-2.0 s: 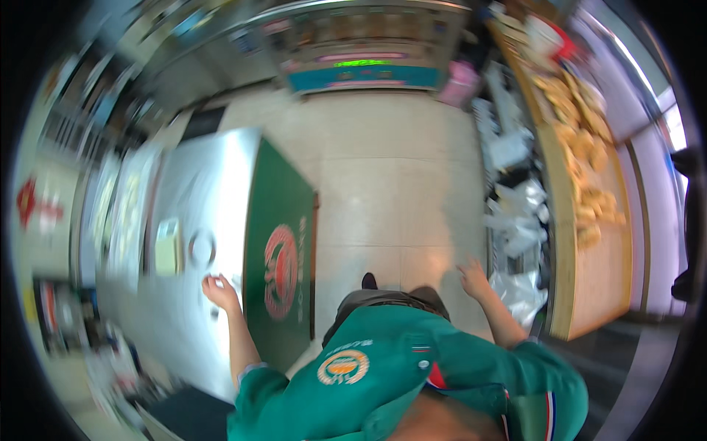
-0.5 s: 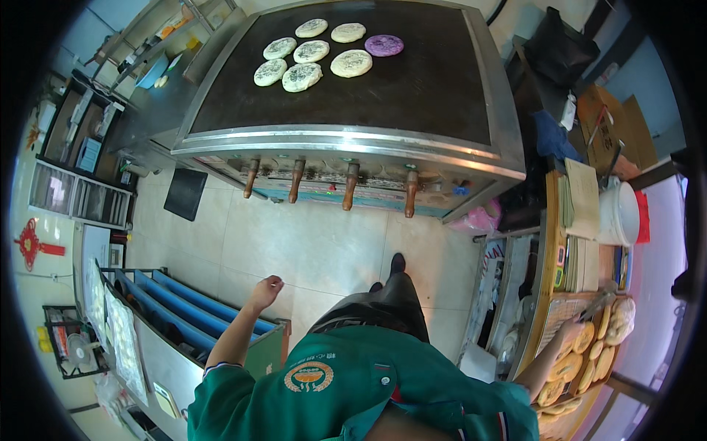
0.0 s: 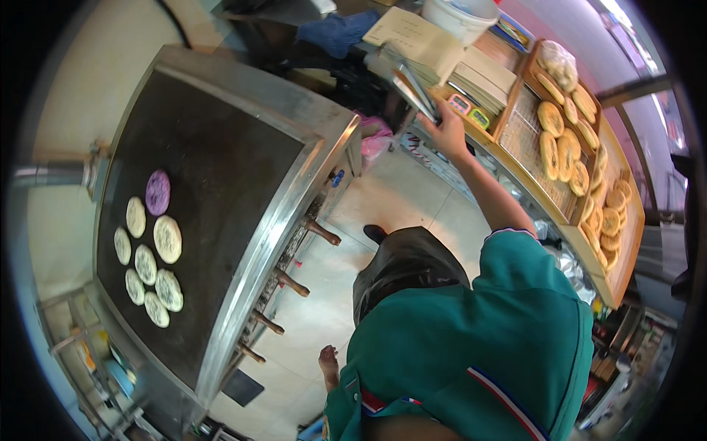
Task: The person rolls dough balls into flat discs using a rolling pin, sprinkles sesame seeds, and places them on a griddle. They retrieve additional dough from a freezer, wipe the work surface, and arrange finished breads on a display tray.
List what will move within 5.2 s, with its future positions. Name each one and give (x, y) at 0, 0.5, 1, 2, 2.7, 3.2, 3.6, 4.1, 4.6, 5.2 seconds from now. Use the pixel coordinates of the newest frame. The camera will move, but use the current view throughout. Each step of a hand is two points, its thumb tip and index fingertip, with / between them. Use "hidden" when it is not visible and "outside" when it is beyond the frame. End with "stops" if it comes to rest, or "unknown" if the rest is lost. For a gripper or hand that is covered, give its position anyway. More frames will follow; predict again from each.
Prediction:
metal tongs: (407, 82) (460, 108) (396, 265) (335, 341) (316, 359) (345, 333) (413, 315) (536, 283) (606, 293) (609, 271)
oven rack with wooden handle: (251, 353) (251, 353) (251, 353) (252, 361) (304, 367) (252, 355) (240, 344) (253, 356) hidden hidden
left hand: (330, 346)/(331, 345) (316, 349)/(317, 350) (310, 357)/(303, 356) (274, 343)/(279, 348) (362, 384)/(362, 386) (266, 340)/(270, 345) (242, 330)/(240, 338) (371, 330)/(365, 322) (566, 253)/(575, 240) (596, 249)/(599, 243)
right hand: (422, 118)/(434, 108) (456, 144)/(462, 126) (419, 275)/(419, 262) (357, 350)/(348, 338) (334, 363)/(329, 356) (365, 347)/(365, 335) (425, 337)/(430, 323) (531, 309)/(538, 299) (596, 309)/(599, 307) (607, 286)/(604, 285)

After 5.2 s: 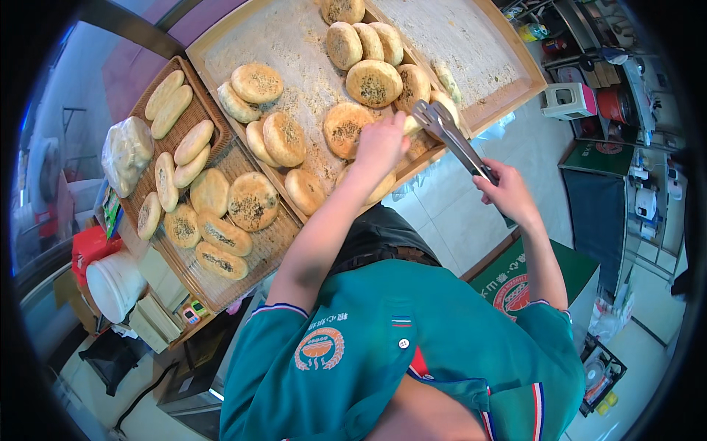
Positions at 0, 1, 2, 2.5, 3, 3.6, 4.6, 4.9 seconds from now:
metal tongs: (457, 142) (469, 160) (409, 91) (441, 151) (441, 170) (411, 174) (440, 119) (395, 123)
round sesame flatbread: (373, 83) (373, 83) (373, 94) (400, 130) (386, 133) stops
round sesame flatbread: (347, 129) (347, 129) (352, 128) (343, 131) (310, 146) (355, 174) (355, 168) (355, 168)
round sesame flatbread: (373, 186) (373, 186) (373, 186) (373, 186) (373, 186) (368, 144) (380, 155) (380, 155)
round golden flatbread: (284, 139) (284, 139) (284, 139) (284, 139) (284, 139) (284, 139) (284, 139) (293, 128)
left hand: (406, 140)/(402, 124) (417, 132)/(395, 123) (348, 128)/(322, 116) (335, 135)/(337, 117) (297, 160)/(294, 136) (337, 180)/(347, 163) (352, 136)/(331, 115) (306, 133)/(279, 121)
right hand: (476, 178)/(476, 165) (491, 199)/(493, 178) (450, 92)/(435, 75) (462, 177)/(461, 159) (467, 181)/(474, 186) (442, 197)/(437, 177) (479, 156)/(475, 132) (436, 151)/(433, 126)

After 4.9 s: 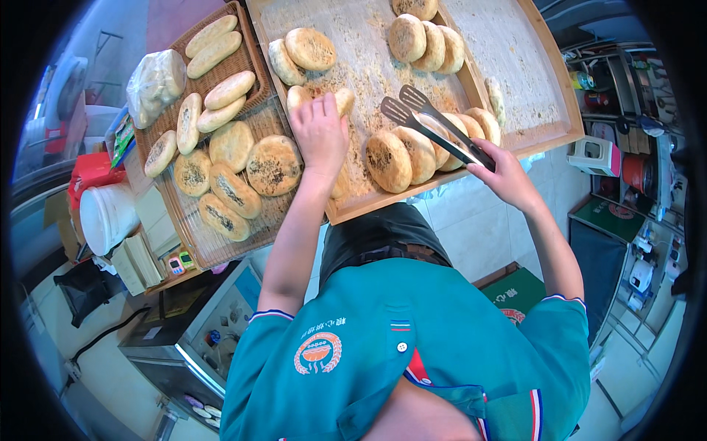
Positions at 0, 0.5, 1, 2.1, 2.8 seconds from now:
metal tongs: (439, 128) (423, 79) (468, 16) (416, 186) (410, 130)
round golden flatbread: (337, 104) (388, 43) (392, 32) stops
round sesame flatbread: (310, 49) (318, 49) (368, 54) (371, 45) (371, 45)
round golden flatbread: (339, 184) (339, 184) (339, 184) (363, 168) (367, 166)
left hand: (347, 112)/(324, 93) (332, 34)/(306, 21) (356, 52)/(370, 37) (343, 171)/(331, 143) (336, 114)/(325, 92)
right hand: (471, 167)/(473, 142) (447, 110)/(445, 104) (483, 51)/(488, 48) (450, 217)/(450, 187) (439, 171)/(442, 150)

